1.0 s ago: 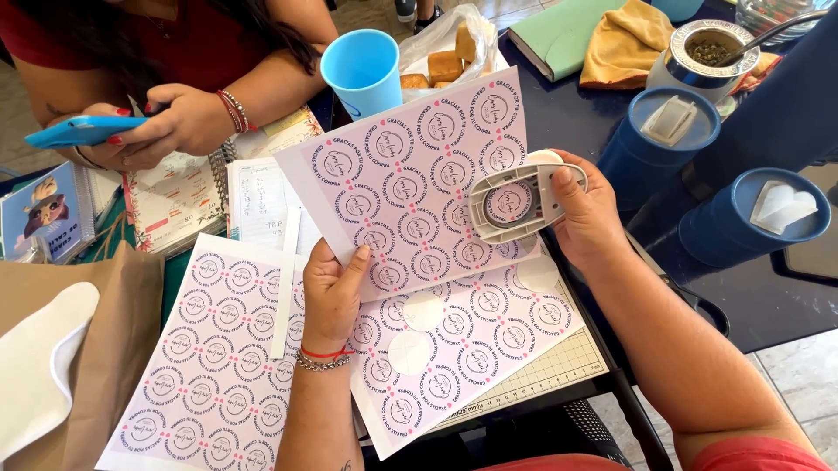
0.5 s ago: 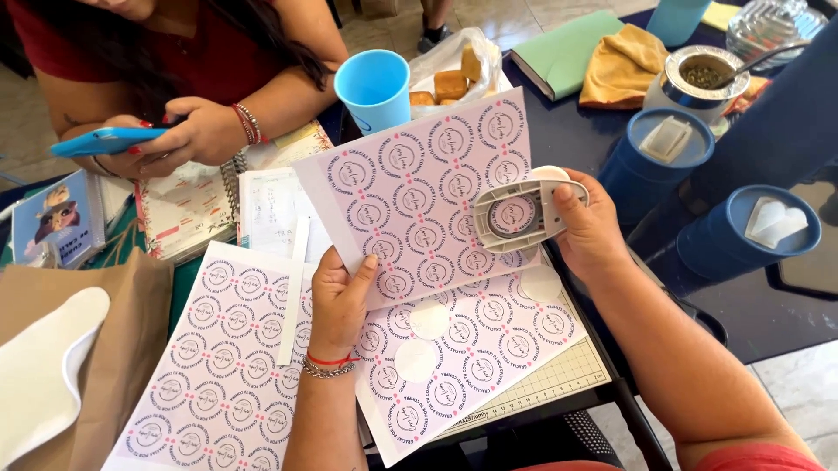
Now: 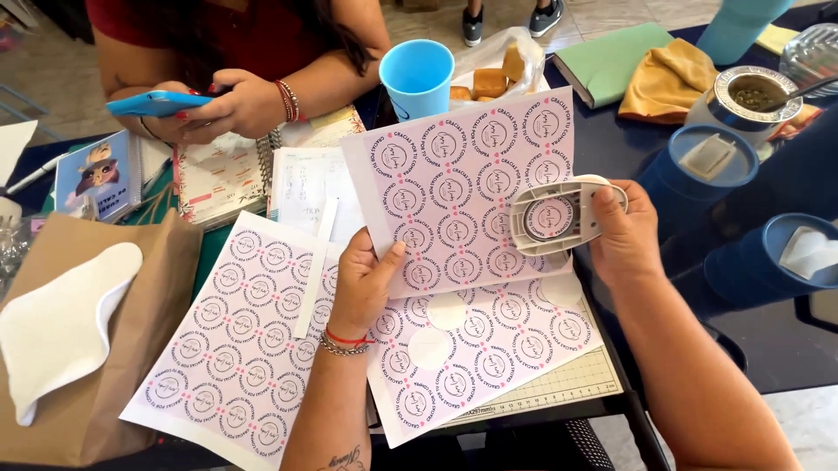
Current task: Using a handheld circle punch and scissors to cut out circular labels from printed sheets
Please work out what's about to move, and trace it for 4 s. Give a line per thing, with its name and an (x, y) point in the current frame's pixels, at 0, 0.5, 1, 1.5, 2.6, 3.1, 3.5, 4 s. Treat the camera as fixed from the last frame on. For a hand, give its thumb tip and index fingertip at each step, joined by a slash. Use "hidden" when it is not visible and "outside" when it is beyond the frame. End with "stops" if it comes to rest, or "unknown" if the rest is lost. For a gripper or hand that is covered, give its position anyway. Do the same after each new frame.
printed sheet of circular labels: (461, 194) (446, 198) (434, 218) (439, 224) (340, 163) (430, 207) (448, 217) (467, 227)
handheld circle punch: (563, 216) (546, 226) (536, 242) (526, 249) (542, 246) (613, 186) (580, 202) (567, 209)
left hand: (394, 239)/(398, 233) (386, 235)/(373, 215) (350, 241)/(338, 233) (346, 244)/(335, 236) (305, 240)/(286, 231) (360, 233)/(355, 219) (379, 233)/(379, 219) (397, 236)/(397, 222)
right hand: (605, 186)/(601, 186) (588, 200)/(595, 191) (573, 255)/(580, 208) (561, 261)/(570, 206) (566, 299)/(582, 217) (683, 177)/(646, 166) (645, 184)/(620, 186) (618, 182)/(591, 174)

